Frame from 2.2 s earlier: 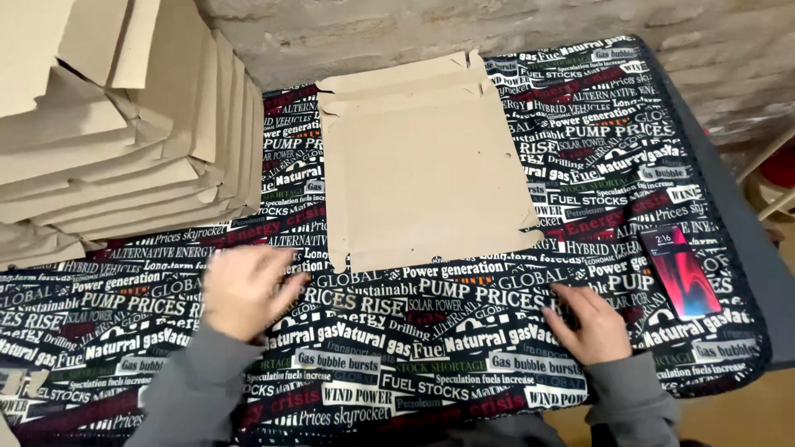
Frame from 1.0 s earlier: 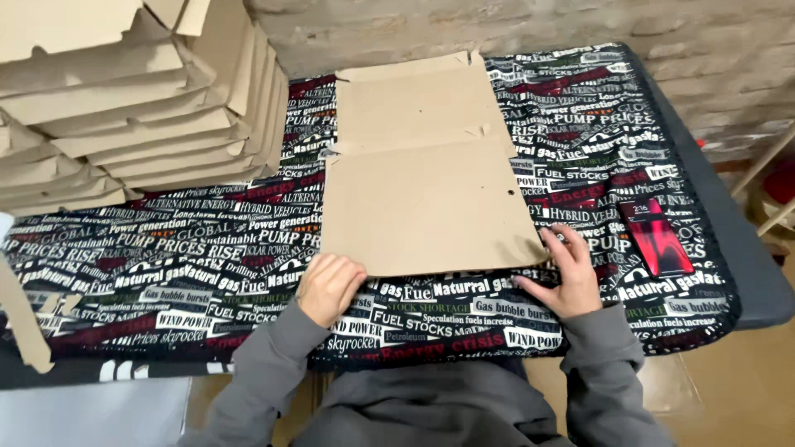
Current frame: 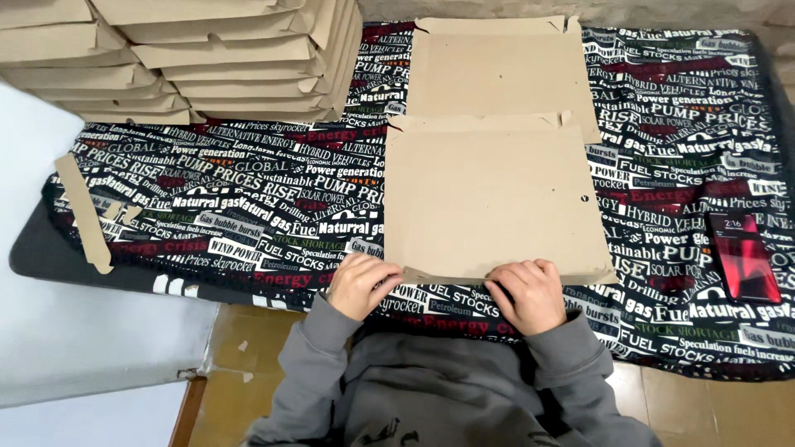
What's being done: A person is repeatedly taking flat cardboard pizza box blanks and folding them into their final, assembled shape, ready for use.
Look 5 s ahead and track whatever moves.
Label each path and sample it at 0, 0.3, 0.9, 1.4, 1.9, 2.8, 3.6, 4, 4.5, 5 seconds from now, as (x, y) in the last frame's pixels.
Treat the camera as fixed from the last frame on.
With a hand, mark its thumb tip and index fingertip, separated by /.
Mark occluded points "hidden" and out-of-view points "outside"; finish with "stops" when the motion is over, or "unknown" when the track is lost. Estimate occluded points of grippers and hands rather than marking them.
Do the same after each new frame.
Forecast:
brown cardboard pizza box blank with round hole: (491, 199) (495, 197) (486, 197) (487, 230) (481, 230) (483, 234) (490, 227) (482, 228) (486, 235) (480, 243)
left hand: (401, 279)/(402, 274) (415, 282)/(415, 277) (386, 270)/(385, 268) (368, 296)/(369, 292) (370, 301)/(373, 300) (370, 300)/(372, 296) (397, 310)/(399, 290) (373, 154)/(371, 136) (389, 145)/(393, 136) (391, 146)/(394, 139)
right hand: (486, 282)/(489, 281) (485, 282)/(488, 281) (600, 269)/(606, 255) (612, 215)/(605, 209) (581, 161)/(578, 146) (592, 151)/(567, 152) (583, 155)/(566, 147) (569, 162)/(581, 155) (578, 156)/(577, 139) (569, 157)/(563, 151)

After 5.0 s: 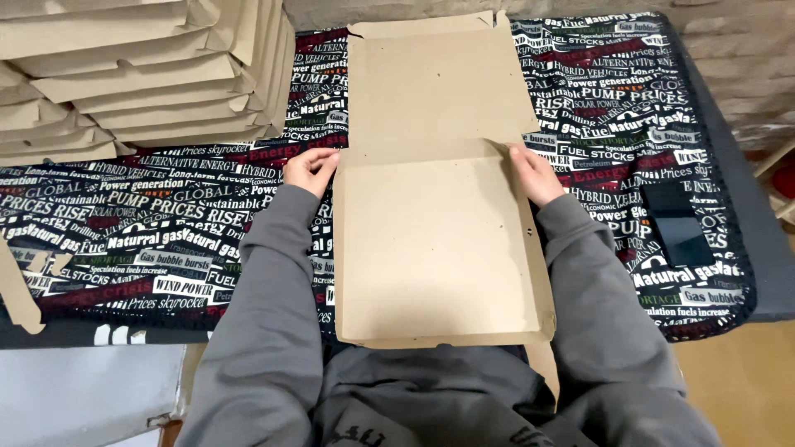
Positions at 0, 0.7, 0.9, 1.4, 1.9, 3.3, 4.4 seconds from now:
brown cardboard pizza box blank with round hole: (437, 243) (436, 248) (439, 246) (441, 245) (445, 248) (444, 202) (444, 201)
left hand: (336, 157)/(338, 150) (341, 160)/(341, 151) (341, 159)/(341, 150) (336, 157)/(342, 148) (348, 170)/(347, 165) (545, 310)/(523, 296) (476, 303)/(469, 270)
right hand: (511, 149)/(505, 144) (512, 148)/(503, 145) (521, 143)/(510, 140) (519, 145)/(518, 141) (518, 141)/(516, 137) (536, 279)/(529, 269) (538, 262)/(540, 238)

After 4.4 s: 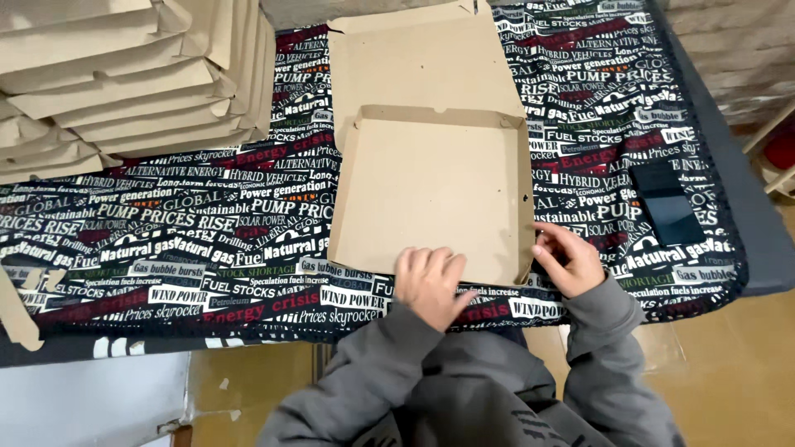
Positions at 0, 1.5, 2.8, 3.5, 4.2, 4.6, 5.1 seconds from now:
brown cardboard pizza box blank with round hole: (435, 194) (442, 200) (443, 219) (443, 219) (465, 246) (495, 234) (488, 239)
brown cardboard pizza box blank: (420, 65) (420, 65) (420, 65) (420, 65) (429, 74) (433, 71) (442, 75)
left hand: (472, 294)/(462, 261) (370, 288)/(361, 243) (330, 234)/(325, 212) (352, 136)/(336, 133) (369, 125)/(339, 138) (379, 121)/(360, 124) (388, 96)/(387, 101)
right hand: (532, 249)/(532, 225) (549, 234)/(548, 217) unknown

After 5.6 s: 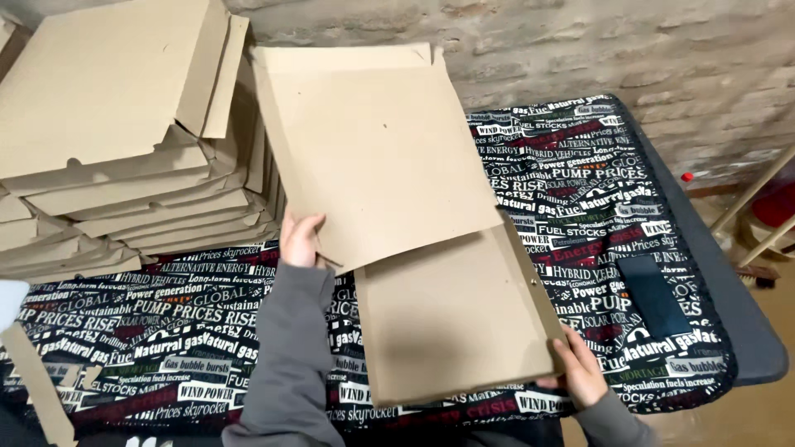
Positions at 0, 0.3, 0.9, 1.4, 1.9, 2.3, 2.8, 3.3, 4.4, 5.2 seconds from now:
brown cardboard pizza box blank with round hole: (453, 313) (440, 278) (410, 196) stops
brown cardboard pizza box blank: (373, 151) (397, 228) (419, 330) (439, 351) (440, 353) (441, 348) (440, 340) (431, 342) stops
left hand: (325, 218)/(296, 200) (302, 324)/(310, 318) (333, 391)/(338, 368) (342, 403)/(337, 370) (347, 406)/(342, 368) (353, 401)/(346, 367) (353, 401)/(352, 368) (327, 343)/(339, 320) (345, 273)/(354, 260) (330, 265)/(344, 256)
right hand: (554, 342)/(556, 324) (513, 274)/(511, 261) (519, 210)/(500, 206) (537, 244)/(521, 241) (520, 243)/(502, 242) (515, 237)/(495, 228) (527, 228)/(511, 233) (518, 234)/(497, 231) (511, 242)/(488, 235) (511, 239)/(498, 235)

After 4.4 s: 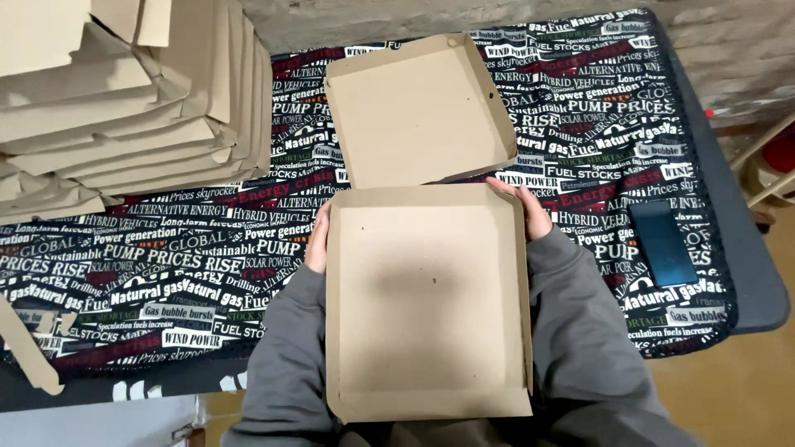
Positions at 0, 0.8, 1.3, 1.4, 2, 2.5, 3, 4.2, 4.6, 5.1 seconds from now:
brown cardboard pizza box blank: (429, 296) (428, 295) (431, 295) (432, 295) (436, 296) (438, 292) (415, 233) (449, 182) (453, 189) (456, 189)
left hand: (333, 218)/(343, 203) (315, 209)/(331, 199) (331, 212)/(334, 187) (331, 211)/(333, 189) (331, 210)/(337, 199) (346, 228)/(341, 193) (274, 207)/(293, 189) (365, 253)/(328, 237) (357, 253)/(345, 215) (363, 250)/(353, 216)
right hand: (518, 186)/(491, 178) (517, 182)/(502, 177) (513, 182)/(494, 179) (512, 180)/(493, 178) (513, 178)/(493, 177) (538, 170)/(501, 169) (495, 201)/(494, 173) (550, 169)/(534, 167) (549, 168)/(519, 169) (553, 169)/(524, 168)

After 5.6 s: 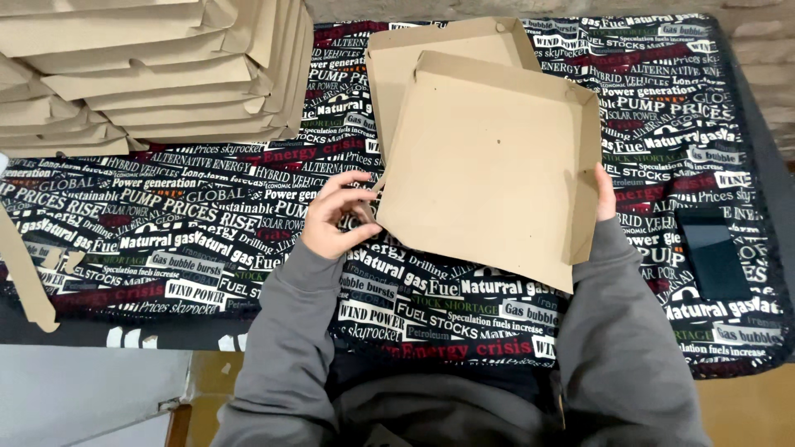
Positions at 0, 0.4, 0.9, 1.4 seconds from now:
brown cardboard pizza box blank: (487, 165) (484, 176) (487, 181) (470, 172)
left hand: (381, 228)/(374, 194) (394, 248)/(376, 241) (405, 251)/(410, 249) (380, 237)/(381, 234)
right hand: (592, 149)/(562, 154) (595, 151)/(560, 155) (593, 153)/(564, 156) (579, 183)/(577, 151)

